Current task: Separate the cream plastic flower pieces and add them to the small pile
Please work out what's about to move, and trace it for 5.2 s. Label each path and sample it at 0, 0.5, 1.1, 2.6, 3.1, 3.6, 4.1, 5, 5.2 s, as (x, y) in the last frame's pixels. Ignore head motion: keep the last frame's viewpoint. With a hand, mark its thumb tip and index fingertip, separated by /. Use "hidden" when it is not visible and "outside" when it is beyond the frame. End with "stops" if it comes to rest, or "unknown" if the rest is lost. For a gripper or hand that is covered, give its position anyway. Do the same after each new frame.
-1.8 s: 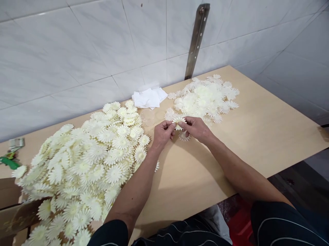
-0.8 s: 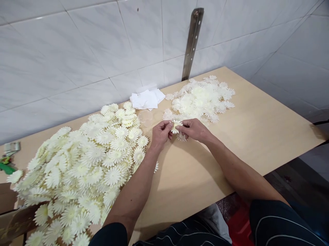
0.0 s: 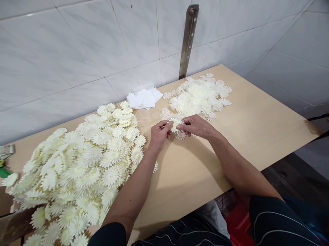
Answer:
right hand: (173, 128)/(184, 131) (176, 127)/(185, 131) (177, 124)/(183, 129) (172, 118)/(175, 126) (170, 124)/(183, 128) (174, 122)/(181, 128) (173, 122)/(182, 129) (178, 118)/(186, 126) (184, 113)/(189, 122)

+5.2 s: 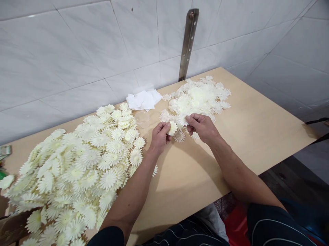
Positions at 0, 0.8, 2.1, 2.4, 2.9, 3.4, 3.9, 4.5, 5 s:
stack of cream plastic flower pieces: (172, 128) (170, 134) (169, 134) (169, 134) (171, 133) (169, 129) (172, 128) (171, 124) (173, 125)
thin cream plastic flower piece: (182, 120) (178, 123) (189, 118) (192, 104) hidden hidden hidden hidden hidden
thin cream plastic flower piece: hidden hidden (175, 124) (175, 123) (175, 123) (188, 113) (209, 91) hidden hidden
left hand: (174, 120)/(168, 128) (175, 121)/(170, 130) (172, 122)/(171, 127) (172, 122)/(172, 126) (172, 122)/(172, 124) (169, 122)/(168, 121) (172, 123)/(169, 121) (169, 120)/(168, 118) (172, 120)/(170, 121)
right hand: (184, 116)/(189, 125) (178, 119)/(184, 128) (188, 113)/(193, 121) (191, 102)/(194, 100) (171, 121)/(180, 127) (188, 106)/(194, 118) (211, 90)/(216, 95) (184, 104)/(185, 110) (170, 121)/(179, 128)

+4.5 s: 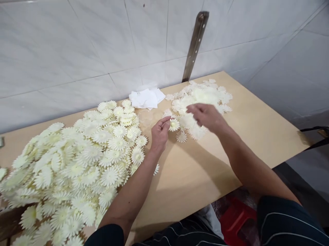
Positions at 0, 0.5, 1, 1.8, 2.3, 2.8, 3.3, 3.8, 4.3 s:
stack of cream plastic flower pieces: (174, 124) (176, 125) (176, 126) (174, 125) (174, 133) (174, 132) (172, 132) (172, 131) (172, 129)
thin cream plastic flower piece: hidden hidden hidden (187, 121) (189, 119) (180, 123) (183, 123) (197, 101) hidden
left hand: (172, 120)/(171, 118) (175, 121)/(172, 121) (176, 121)/(171, 128) (176, 122)/(171, 122) (179, 123)/(176, 126) (178, 121)/(177, 126) (176, 120)/(172, 131) (176, 120)/(172, 127) (174, 123)/(172, 121)
right hand: (188, 105)/(187, 111) (174, 121)/(182, 128) (173, 127)/(181, 131) (190, 119)/(194, 119) (188, 124)/(192, 120) (177, 126)/(186, 126) (183, 123)/(189, 126) (196, 95)/(197, 98) (180, 118)/(185, 124)

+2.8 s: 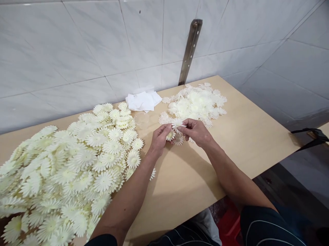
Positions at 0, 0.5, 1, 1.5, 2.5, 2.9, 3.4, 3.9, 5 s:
stack of cream plastic flower pieces: (170, 135) (168, 135) (169, 133) (168, 132) (172, 129) (174, 127) (173, 130) (170, 129) (173, 138)
thin cream plastic flower piece: (177, 125) (179, 125) (193, 104) hidden hidden hidden hidden hidden hidden
left hand: (174, 123)/(174, 129) (173, 123)/(168, 133) (173, 123)/(168, 130) (171, 125)/(169, 123) (172, 124)/(170, 118) (173, 124)/(171, 126) (173, 125)/(169, 128) (171, 122)/(167, 127) (180, 127)/(178, 130)
right hand: (173, 129)/(182, 129) (179, 125)/(185, 129) (192, 98)/(193, 101) (177, 120)/(181, 126) (168, 127)/(180, 133) (170, 125)/(182, 134) (169, 132)/(182, 138) (182, 126)/(189, 133) (177, 131)/(186, 137)

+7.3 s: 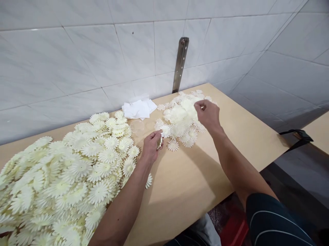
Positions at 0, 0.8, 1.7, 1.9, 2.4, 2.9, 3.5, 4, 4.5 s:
stack of cream plastic flower pieces: (160, 141) (162, 142) (165, 144) (166, 145) (167, 144) (167, 143) (166, 138) (165, 134) (169, 134)
thin cream plastic flower piece: (166, 131) (176, 129) (171, 136) (171, 136) (173, 135) (182, 127) (207, 98) hidden hidden
left hand: (165, 129)/(161, 134) (168, 130)/(167, 132) (170, 131)/(168, 140) (172, 132)/(168, 141) (173, 134)/(169, 139) (171, 135)/(169, 132) (166, 132)/(163, 130) (164, 129)/(160, 128) (165, 129)/(165, 132)
right hand: (193, 105)/(193, 106) (175, 123)/(184, 132) (169, 136)/(183, 143) (169, 136)/(185, 142) (173, 138)/(180, 141) (186, 123)/(192, 129) (209, 96)/(209, 97) (158, 135)/(164, 138) (166, 131)/(177, 139)

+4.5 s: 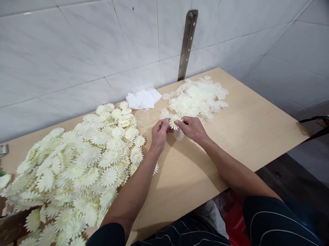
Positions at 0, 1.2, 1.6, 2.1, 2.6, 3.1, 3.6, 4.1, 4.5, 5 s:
stack of cream plastic flower pieces: (174, 123) (170, 123) (174, 124) (176, 124) (172, 124) (171, 125) (175, 122) (174, 124) (181, 119) (176, 125)
left hand: (171, 118)/(170, 121) (172, 118)/(166, 124) (175, 121)/(168, 124) (177, 122)/(170, 125) (175, 122)/(169, 125) (177, 128)/(173, 129) (175, 122)/(173, 124) (172, 121)/(171, 122) (170, 121)/(169, 120) (175, 121)/(172, 124)
right hand: (171, 120)/(183, 128) (186, 110)/(190, 113) (174, 124)/(175, 124) (175, 125)/(175, 123) (178, 120)/(174, 121) (173, 127)/(173, 124) (175, 125)/(179, 123) (174, 121)/(176, 129) (177, 115)/(183, 125) (173, 122)/(180, 131)

